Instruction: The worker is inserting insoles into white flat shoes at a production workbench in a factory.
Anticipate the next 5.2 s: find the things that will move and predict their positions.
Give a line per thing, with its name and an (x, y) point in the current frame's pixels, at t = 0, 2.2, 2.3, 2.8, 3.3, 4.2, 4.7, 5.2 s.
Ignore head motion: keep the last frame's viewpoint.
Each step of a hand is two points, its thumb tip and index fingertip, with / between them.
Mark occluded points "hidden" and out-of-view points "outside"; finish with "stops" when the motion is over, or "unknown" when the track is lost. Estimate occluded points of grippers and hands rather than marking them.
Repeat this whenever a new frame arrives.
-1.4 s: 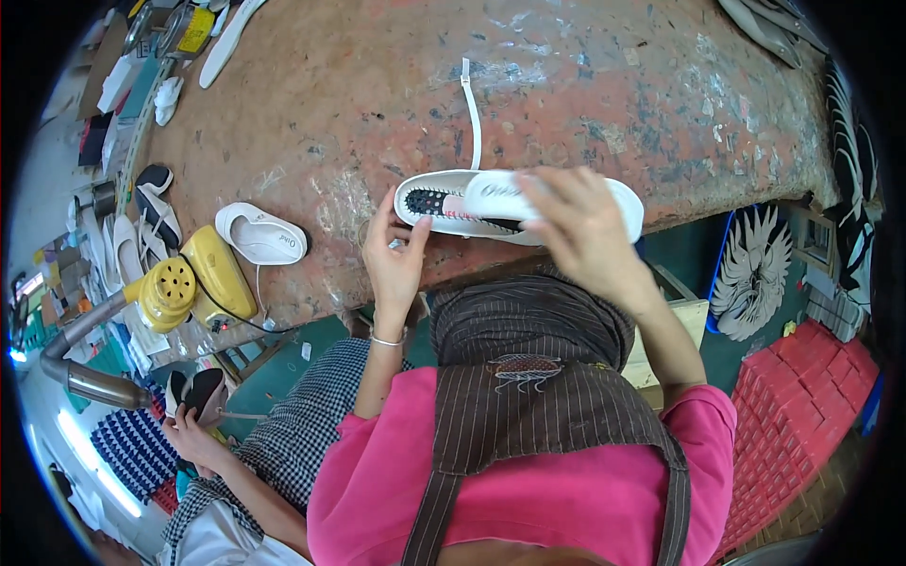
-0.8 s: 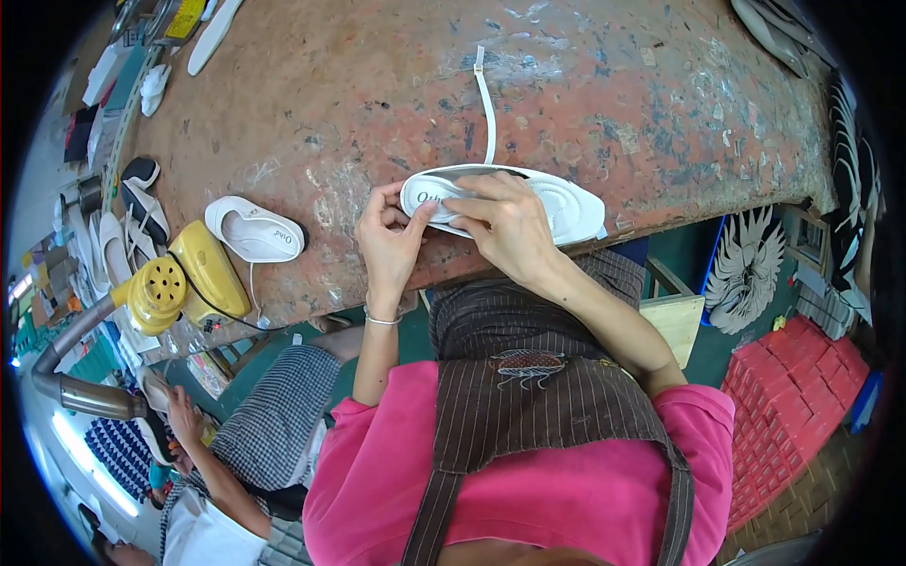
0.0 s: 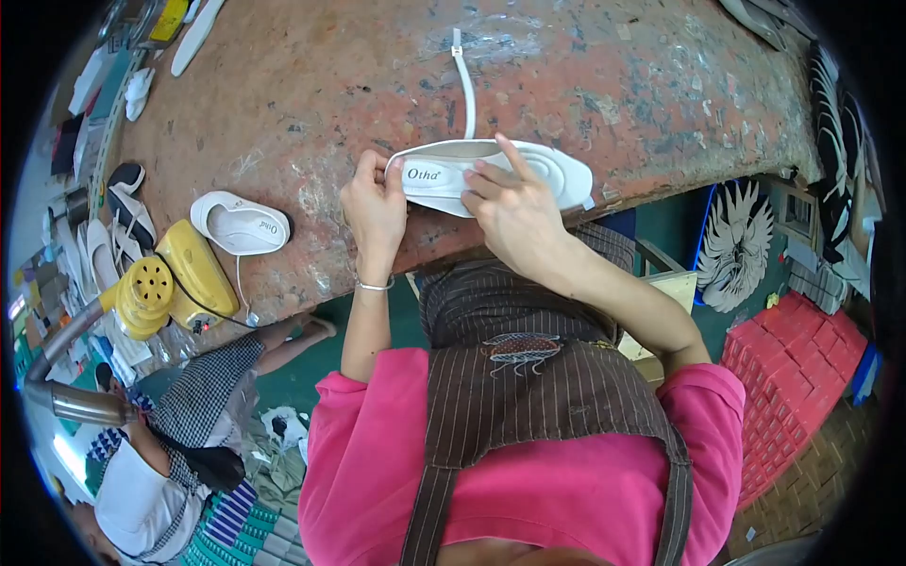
white flat shoe with strap: (481, 178) (515, 119) (524, 119) (517, 113) (226, 204) stops
white insole with Otha logo: (493, 178) hidden hidden (501, 151) (223, 214) stops
left hand: (398, 163)/(394, 177) (534, 232)/(530, 213) (536, 236)/(531, 219) (522, 217)/(531, 188) (251, 263)/(212, 268) (395, 147)/outside (736, 60)/(848, 249) (747, 6)/(803, 126)
right hand: (487, 214)/(471, 193) (498, 121)/(501, 86) (500, 122)/(504, 88) (509, 105)/(500, 84) (565, 138)/(549, 107) stops

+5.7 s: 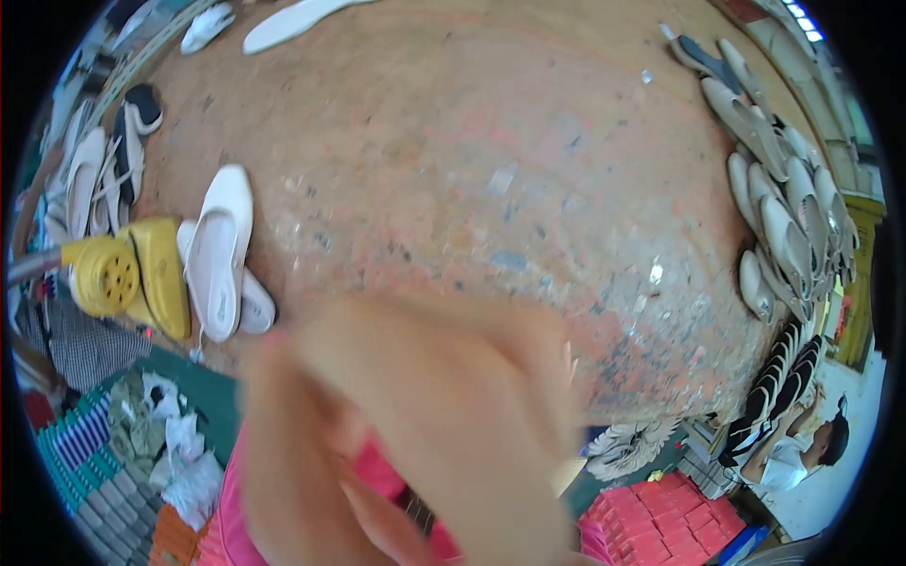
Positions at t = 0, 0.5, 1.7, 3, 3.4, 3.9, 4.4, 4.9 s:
white padded insole: (300, 18) (323, 8) (586, 501) hidden hidden hidden hidden hidden
torn cardboard box of insoles: hidden hidden outside (389, 520) (376, 493) (320, 565) outside outside
left hand: (304, 516)/(330, 520) (312, 24)/outside (584, 516)/(586, 494) (598, 348)/(650, 333) (599, 345)/(648, 337) (591, 365)/(636, 366) unknown
right hand: (533, 370)/(534, 346) (521, 372)/(530, 348) (553, 502)/(572, 481) (453, 463)/(445, 462) (383, 482)/(381, 480) outside outside outside

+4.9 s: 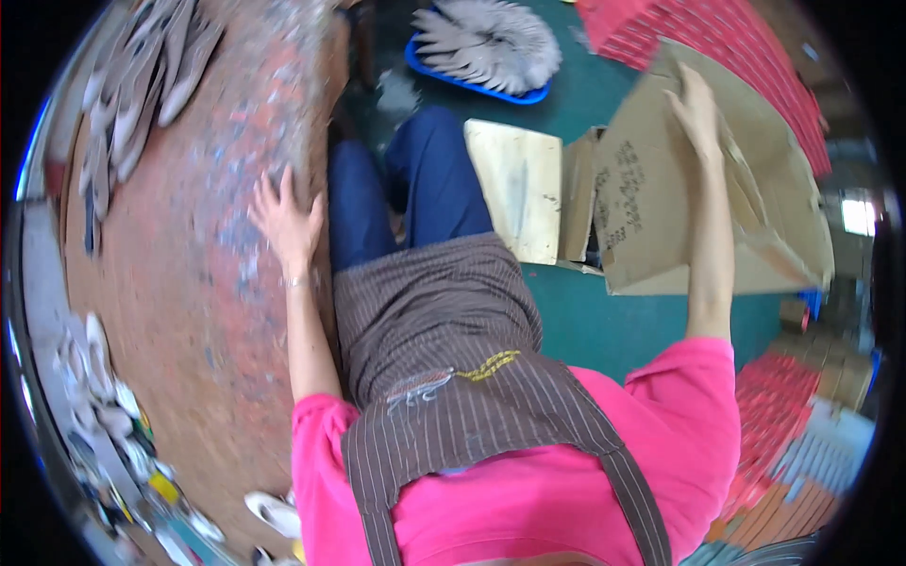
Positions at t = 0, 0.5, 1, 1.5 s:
torn cardboard box of insoles: (704, 191) (690, 212) stops
left hand: (318, 195)/(288, 164) (318, 190)/(286, 159) (305, 218)/(280, 182) (302, 221)/(274, 188)
right hand: (670, 87)/(679, 62) (530, 180)/(539, 158) (504, 182)/(524, 166) (504, 187)/(525, 171)

